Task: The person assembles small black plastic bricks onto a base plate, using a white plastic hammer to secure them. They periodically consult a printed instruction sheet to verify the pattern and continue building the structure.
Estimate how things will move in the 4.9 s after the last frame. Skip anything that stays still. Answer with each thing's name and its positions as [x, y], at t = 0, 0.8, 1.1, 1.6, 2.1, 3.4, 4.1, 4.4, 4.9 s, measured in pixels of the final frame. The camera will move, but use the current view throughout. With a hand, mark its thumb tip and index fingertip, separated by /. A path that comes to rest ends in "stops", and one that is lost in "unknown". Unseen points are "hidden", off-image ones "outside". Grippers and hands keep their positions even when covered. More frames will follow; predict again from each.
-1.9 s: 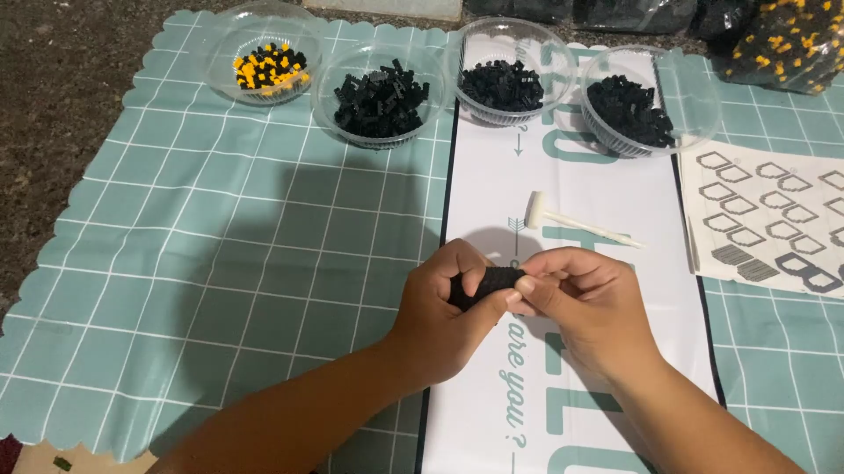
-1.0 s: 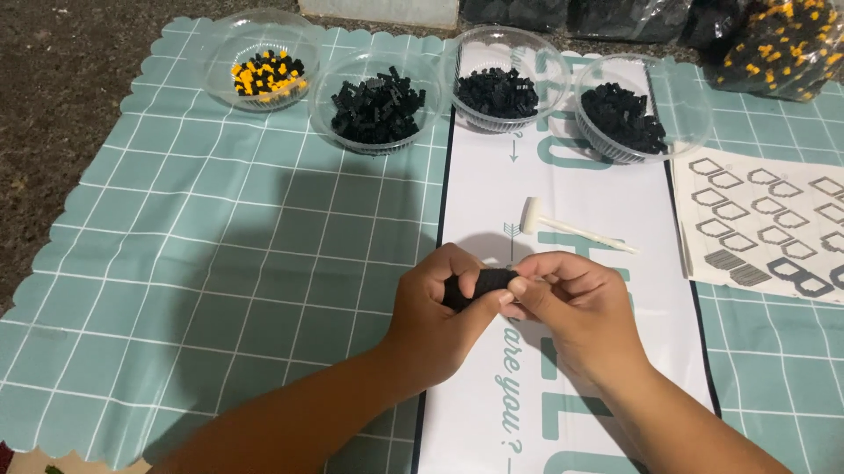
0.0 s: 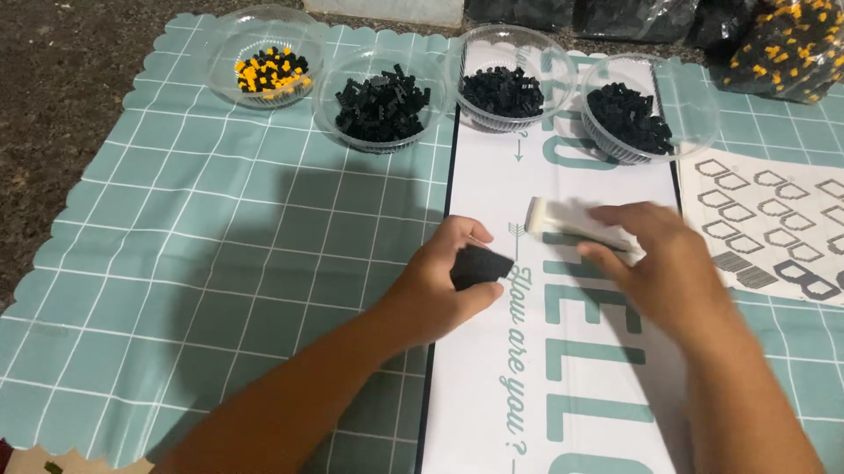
white plastic hammer: [570, 228] [630, 213] [563, 243] [619, 212] [557, 235] [628, 160] [557, 255] [561, 260] [572, 209]
left hand: [495, 288]/[488, 247] [472, 301]/[465, 257] [472, 300]/[466, 257] [471, 299]/[465, 256] [471, 300]/[464, 258] [473, 290]/[469, 287] [480, 304]/[486, 295] [479, 305]/[479, 295] [483, 329]/[476, 256]
right hand: [583, 252]/[595, 213] [625, 236]/[639, 215] [594, 242]/[587, 237] [602, 223]/[595, 220] [586, 236]/[585, 219] [624, 210]/[624, 197] [593, 260]/[588, 249] [593, 259]/[589, 241] [611, 230]/[605, 225]

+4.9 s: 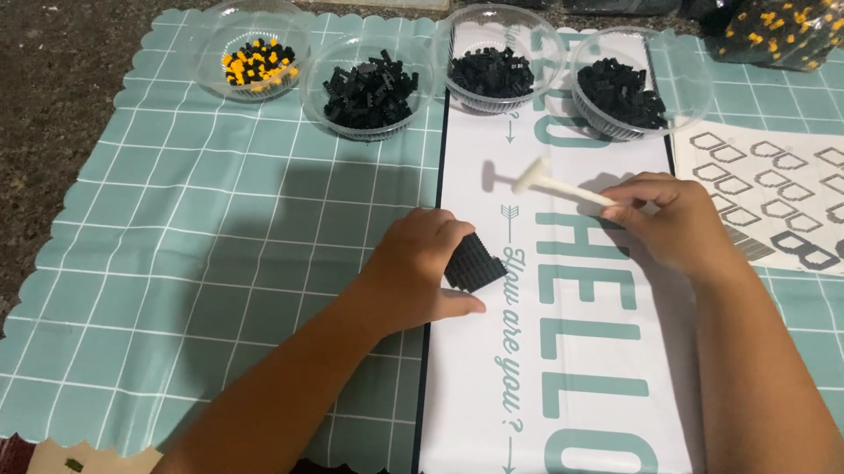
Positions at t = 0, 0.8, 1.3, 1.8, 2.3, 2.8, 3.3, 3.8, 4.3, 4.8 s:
black brick plate: [473, 265] [480, 230] [467, 204] [511, 241] [510, 245] [581, 206] [513, 257] [511, 257] [508, 266] [509, 269]
white plastic hammer: [564, 188] [540, 193] stops
left hand: [479, 312]/[469, 240] [469, 232]/[484, 217] [458, 214]/[470, 188] [509, 255]/[516, 251] [492, 242]/[480, 252] [444, 204]/[454, 202] [492, 256]/[485, 264] [492, 265]/[481, 267] [491, 259]/[484, 262] [493, 267]/[488, 268]
right hand: [606, 209]/[600, 203] [595, 211]/[591, 212] [595, 210]/[592, 210] [532, 246]/[535, 246] [528, 246]/[534, 250] [611, 207]/[620, 208] [526, 262]/[528, 262] [526, 262]/[527, 261] [508, 280]/[507, 270] [524, 265]/[519, 250]

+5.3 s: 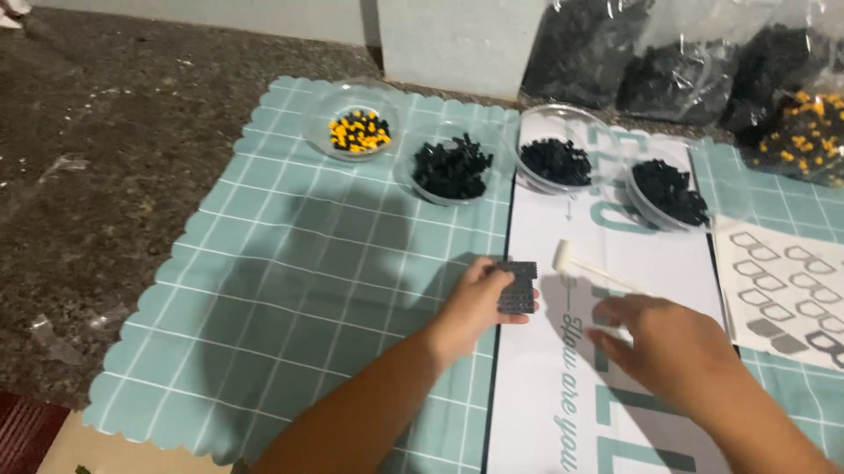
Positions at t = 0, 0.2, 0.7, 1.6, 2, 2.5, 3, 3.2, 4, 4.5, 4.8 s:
black brick plate: [516, 287] [515, 283] [515, 284] [517, 282] [539, 325] [531, 343] stops
small black brick: hidden hidden hidden hidden [521, 196] [562, 305] [558, 320] [530, 301] [536, 313] [546, 308] [561, 326]
left hand: [509, 274]/[513, 271] [511, 272]/[508, 266] [526, 277]/[516, 267] [519, 273]/[512, 263] [548, 319]/[545, 317] [547, 313]/[545, 303] [556, 320]/[547, 318] [529, 285]/[525, 290] [531, 306]/[530, 299] [539, 304]/[539, 298] [556, 324]/[554, 319]
right hand: [593, 334]/[602, 321] [565, 305]/[572, 288] [457, 180]/[460, 172] [468, 169]/[470, 168] [524, 205]/[527, 212] [565, 322]/[565, 322] [560, 339]/[558, 333] [601, 302]/[598, 297] [501, 180]/[507, 158] [574, 312]/[564, 297] [564, 333]/[560, 314]

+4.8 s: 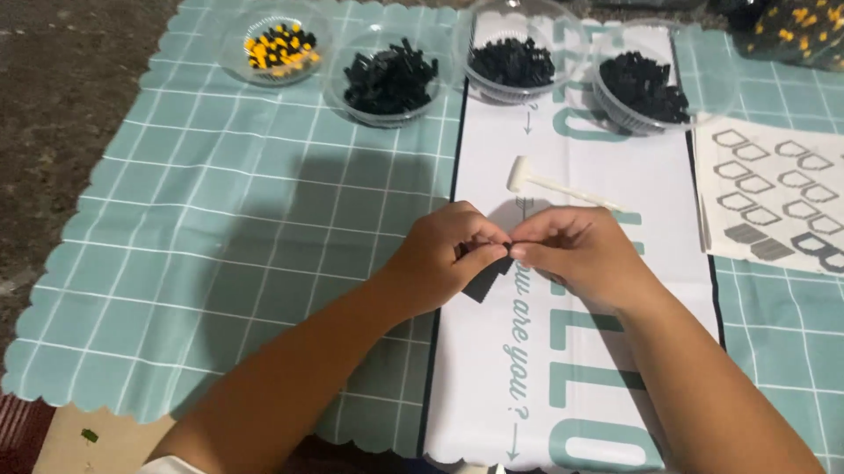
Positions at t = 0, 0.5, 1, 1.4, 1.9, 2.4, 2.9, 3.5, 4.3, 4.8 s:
black brick plate: [485, 276] [480, 267] [487, 254] stops
small black brick: [508, 248] [540, 255] [549, 258] [522, 263] stops
left hand: [499, 246]/[498, 240] [481, 295]/[488, 237] [488, 288]/[487, 237] [483, 284]/[493, 256] [482, 285]/[492, 262] [484, 284]/[492, 259] [483, 287]/[493, 260] [482, 288]/[500, 252] stops
right hand: [514, 256]/[510, 236] [555, 265]/[546, 250] [558, 273]/[551, 250] [537, 276]/[530, 261] [528, 273]/[523, 262] stops

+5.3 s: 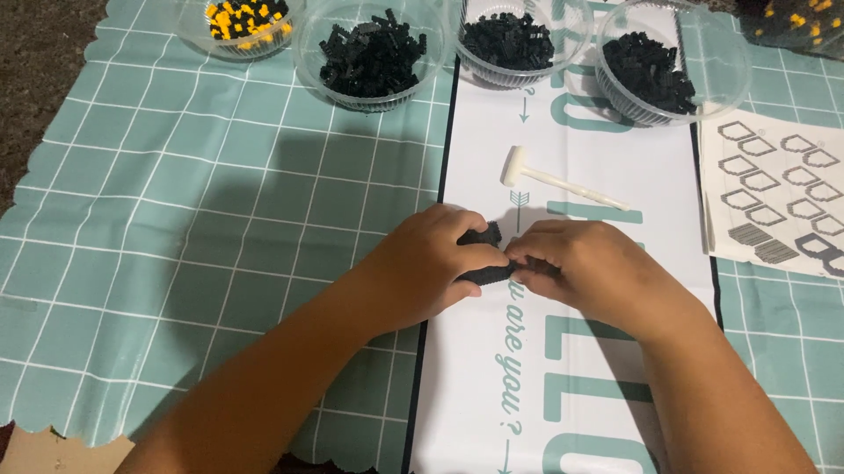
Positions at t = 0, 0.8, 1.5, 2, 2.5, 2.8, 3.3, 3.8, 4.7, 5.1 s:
black brick plate: [481, 257] [481, 256] [483, 252] [484, 252] [482, 251] [482, 251] [483, 263] [459, 221] [467, 227] [470, 226]
small black brick: [512, 266] [510, 267] [512, 266] [514, 266] [513, 267] [512, 267] [511, 264] [532, 239] [516, 241] [512, 242]
left hand: [471, 290]/[493, 259] [473, 289]/[493, 255] [472, 286]/[494, 264] [477, 287]/[494, 267] [476, 286]/[494, 265] [476, 286]/[494, 266] [474, 288]/[498, 234] [483, 228]/[475, 195] [498, 234]/[481, 230] [501, 233]/[488, 233]
right hand: [523, 275]/[514, 265] [520, 274]/[513, 265] [520, 274]/[508, 263] [522, 273]/[509, 261] [521, 274]/[511, 261] [520, 274]/[510, 263] [531, 279]/[518, 260] [527, 260]/[530, 232] [520, 255]/[519, 233] [515, 254]/[516, 231]

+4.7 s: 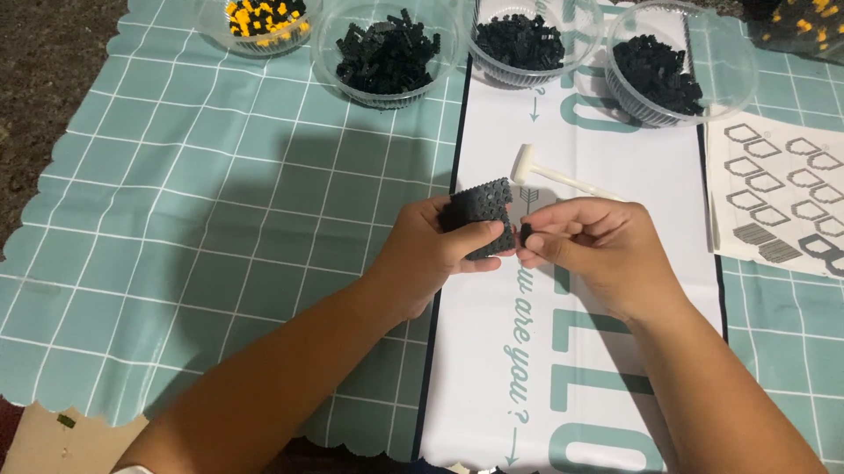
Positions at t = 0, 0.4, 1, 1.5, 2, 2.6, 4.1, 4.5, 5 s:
black brick plate: [480, 219] [483, 217] [484, 218] [484, 218] [483, 217] [482, 217] [469, 206] stops
white plastic hammer: [559, 178] [559, 178] [559, 178] [559, 178] [559, 178] [559, 178] [556, 191] [548, 191] [552, 185]
small black brick: [526, 234] [523, 236] [524, 236] [520, 238] [516, 236] [517, 237] [498, 213] stops
left hand: [511, 226]/[493, 223] [514, 224]/[500, 225] [509, 233]/[505, 218] [504, 246]/[506, 232] [507, 233]/[500, 221] [507, 218]/[493, 209] [478, 237]/[446, 188] stops
right hand: [530, 248]/[529, 227] [525, 247]/[527, 225] [529, 246]/[529, 228] [523, 249]/[523, 228] [517, 247]/[522, 230] [522, 247]/[521, 217] [604, 202]/[608, 186] [594, 200]/[601, 190] [599, 193]/[604, 187]

